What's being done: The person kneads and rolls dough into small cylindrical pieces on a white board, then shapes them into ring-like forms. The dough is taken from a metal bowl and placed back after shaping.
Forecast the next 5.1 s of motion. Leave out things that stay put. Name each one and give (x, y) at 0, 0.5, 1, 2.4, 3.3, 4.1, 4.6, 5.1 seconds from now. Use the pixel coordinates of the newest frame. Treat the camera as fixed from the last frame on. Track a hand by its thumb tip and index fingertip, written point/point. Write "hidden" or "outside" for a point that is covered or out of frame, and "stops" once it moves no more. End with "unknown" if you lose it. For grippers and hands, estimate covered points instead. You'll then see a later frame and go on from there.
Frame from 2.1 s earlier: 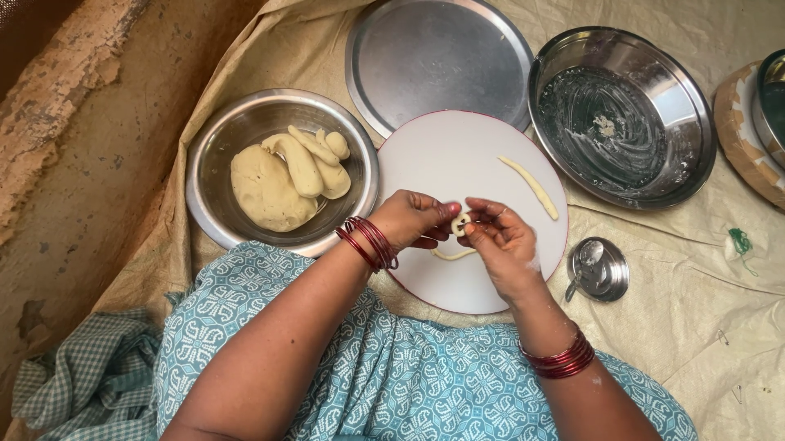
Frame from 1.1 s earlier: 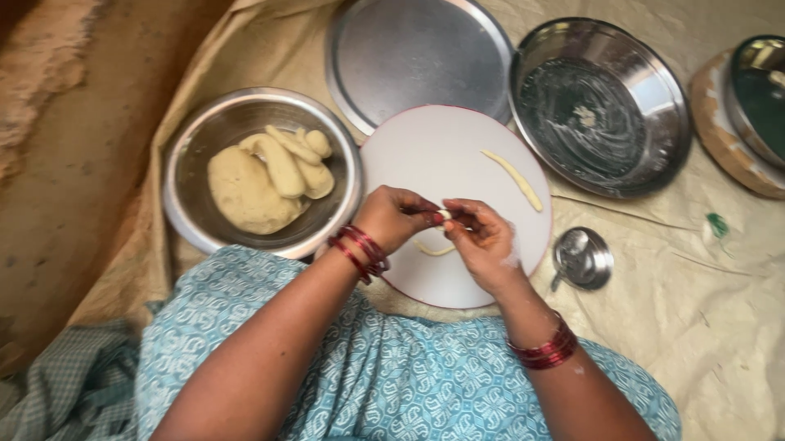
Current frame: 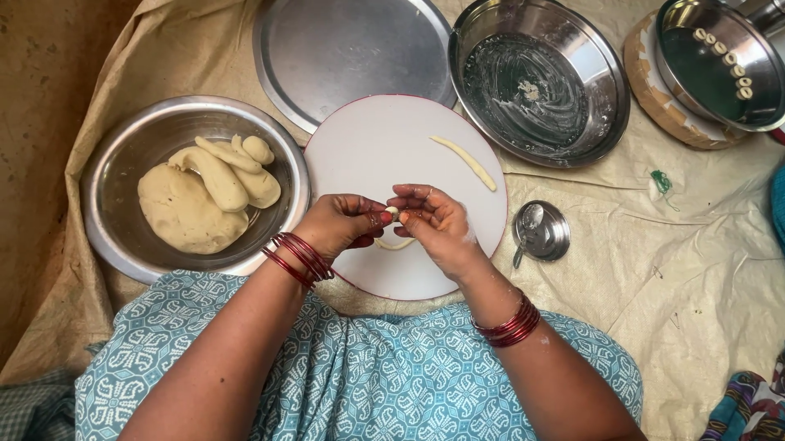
left hand: (386, 217)/(387, 217) (378, 190)/(385, 205) (385, 204)/(391, 200) (388, 216)/(388, 212) (387, 208)/(387, 209) (390, 210)/(393, 209) (392, 209)/(394, 213) (390, 214)/(392, 206)
right hand: (403, 215)/(397, 191) (407, 210)/(403, 191) (413, 204)/(405, 191) (403, 215)/(396, 201) (406, 211)/(401, 194) (417, 202)/(408, 187) (409, 211)/(409, 187) (403, 215)/(403, 191)

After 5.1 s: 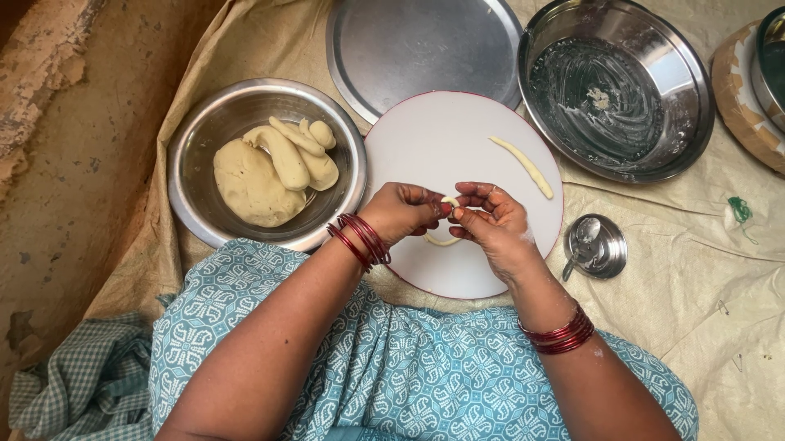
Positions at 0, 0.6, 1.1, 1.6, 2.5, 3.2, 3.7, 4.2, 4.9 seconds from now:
small dough ring: (450, 206) (442, 203) (447, 214) (448, 222) (445, 209) (446, 206) (449, 201) (451, 202) (447, 210)
left hand: (444, 210)/(445, 203) (434, 188)/(443, 187) (441, 213)/(445, 189) (440, 224)/(450, 192) (443, 216)/(446, 184) (440, 216)/(448, 179) (440, 210)/(444, 175) (449, 211)/(454, 186) (438, 211)/(444, 200)
right hand: (457, 212)/(459, 188) (461, 209)/(465, 184) (460, 205)/(460, 190) (454, 217)/(453, 194) (450, 215)/(450, 202) (450, 214)/(454, 199) (456, 210)/(456, 202) (459, 208)/(456, 199) (450, 218)/(454, 195)

